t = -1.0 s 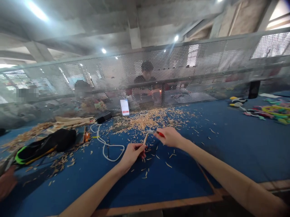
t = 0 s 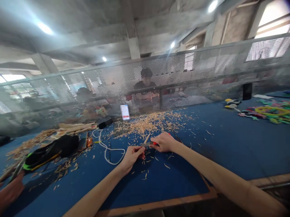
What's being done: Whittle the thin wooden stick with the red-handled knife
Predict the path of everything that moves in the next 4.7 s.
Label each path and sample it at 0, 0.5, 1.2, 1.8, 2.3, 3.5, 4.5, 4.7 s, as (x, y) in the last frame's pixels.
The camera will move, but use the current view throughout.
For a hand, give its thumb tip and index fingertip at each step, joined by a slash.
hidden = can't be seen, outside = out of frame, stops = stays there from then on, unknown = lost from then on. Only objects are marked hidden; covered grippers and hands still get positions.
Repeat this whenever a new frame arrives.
red-handled knife: (153, 143) (153, 142) (151, 145) (152, 143) (151, 141) (175, 120) (164, 128) (150, 144)
left hand: (148, 147)/(147, 153) (147, 148)/(146, 152) (146, 146)/(146, 150) (146, 147)/(146, 151) (145, 145)/(145, 150) (144, 148)/(139, 158) (143, 149)/(139, 161) (144, 147)/(139, 156)
right hand: (150, 145)/(154, 143) (152, 141)/(156, 139) (147, 146)/(148, 146) (149, 145)/(150, 143) (148, 143)/(150, 141) (171, 119)/(171, 121) (160, 129)/(161, 130) (147, 145)/(147, 143)

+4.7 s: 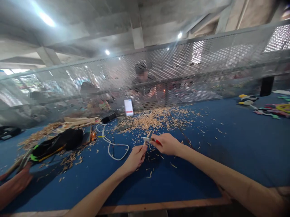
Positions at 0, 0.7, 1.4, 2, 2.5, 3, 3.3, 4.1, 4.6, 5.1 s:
red-handled knife: (155, 141) (155, 143) (153, 143) (176, 122) (155, 142) (160, 131) (159, 135) (156, 144) (161, 135) (155, 144)
left hand: (149, 144)/(143, 153) (148, 145)/(143, 156) (148, 144)/(144, 153) (148, 147)/(142, 159) (147, 143)/(142, 153) (147, 145)/(141, 157) (146, 144)/(142, 153) (146, 145)/(142, 157) stops
right hand: (151, 142)/(152, 140) (151, 146)/(151, 143) (149, 144)/(149, 142) (170, 123)/(171, 124) (150, 144)/(152, 144) (160, 132)/(162, 133) (156, 135)/(158, 135) (151, 145)/(155, 145) (157, 135)/(159, 135) (151, 146)/(154, 146)

